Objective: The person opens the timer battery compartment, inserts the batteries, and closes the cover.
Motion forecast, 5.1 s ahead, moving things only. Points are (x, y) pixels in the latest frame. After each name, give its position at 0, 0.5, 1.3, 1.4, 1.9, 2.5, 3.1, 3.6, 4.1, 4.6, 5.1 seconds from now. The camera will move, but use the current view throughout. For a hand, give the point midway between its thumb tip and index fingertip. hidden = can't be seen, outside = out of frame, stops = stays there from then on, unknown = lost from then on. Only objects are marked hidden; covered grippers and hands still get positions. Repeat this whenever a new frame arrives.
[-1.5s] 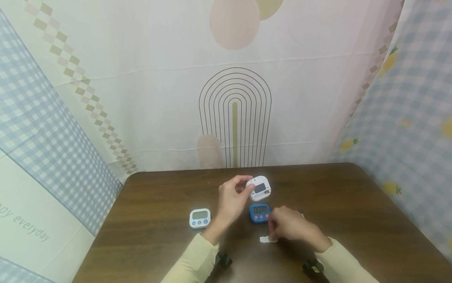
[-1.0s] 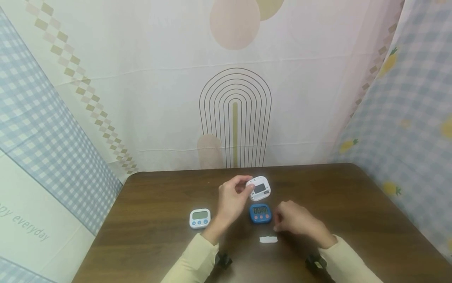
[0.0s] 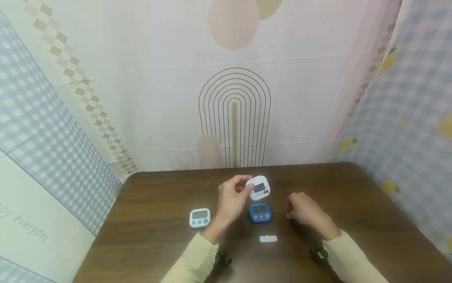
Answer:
small black battery: hidden hidden hidden hidden (277, 196) (276, 192) (270, 190) (264, 194) (261, 197) (262, 198) (266, 196)
right hand: (290, 214) (289, 216) (285, 212) (284, 211) (278, 198) (277, 188) (274, 188) (268, 193) (263, 197) (265, 198) (264, 191)

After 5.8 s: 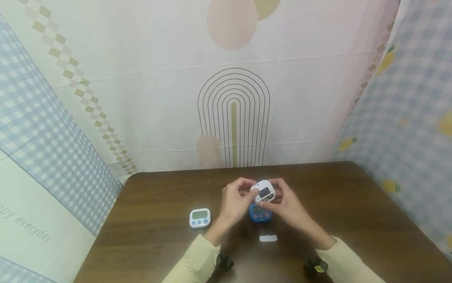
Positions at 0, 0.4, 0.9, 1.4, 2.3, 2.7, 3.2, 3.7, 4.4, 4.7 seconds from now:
white battery cover: (268, 238) (268, 238) (268, 238) (268, 238) (268, 238) (268, 238) (264, 238) (264, 237) (261, 231) (260, 223)
right hand: (264, 193) (263, 194) (263, 193) (263, 190) (265, 216) (270, 233) (270, 237) (271, 237) (267, 232) (263, 224)

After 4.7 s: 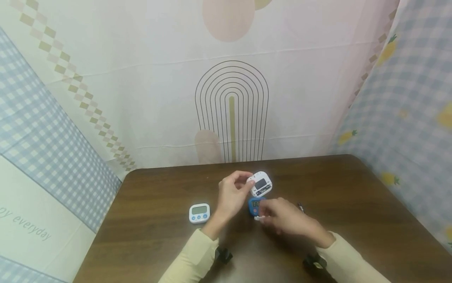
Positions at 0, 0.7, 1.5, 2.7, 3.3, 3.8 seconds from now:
white digital timer: (261, 184) (259, 183) (260, 182) (261, 186) (254, 186) (247, 183)
white battery cover: (260, 218) (262, 201) (263, 190) (264, 194) (258, 193) (251, 190)
left hand: (255, 178) (254, 177) (255, 177) (257, 180) (249, 180) (244, 176)
right hand: (263, 219) (262, 203) (268, 193) (263, 190) (257, 186) (247, 185)

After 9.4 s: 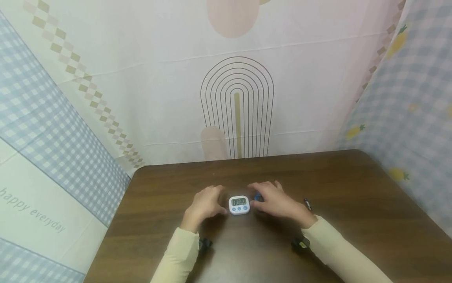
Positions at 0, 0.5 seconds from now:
left hand: (228, 201) (220, 208)

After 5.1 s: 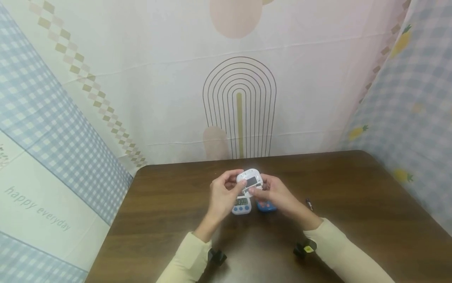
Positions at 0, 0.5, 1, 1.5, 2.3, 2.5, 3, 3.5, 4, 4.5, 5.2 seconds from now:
white battery cover: (253, 189) (252, 189) (255, 193) (257, 199) (257, 223) (258, 225) (262, 227) stops
right hand: (251, 188) (251, 185) (252, 190) (255, 202) (261, 221) (262, 225) (265, 226) (266, 224) (273, 213) (287, 200) (302, 199)

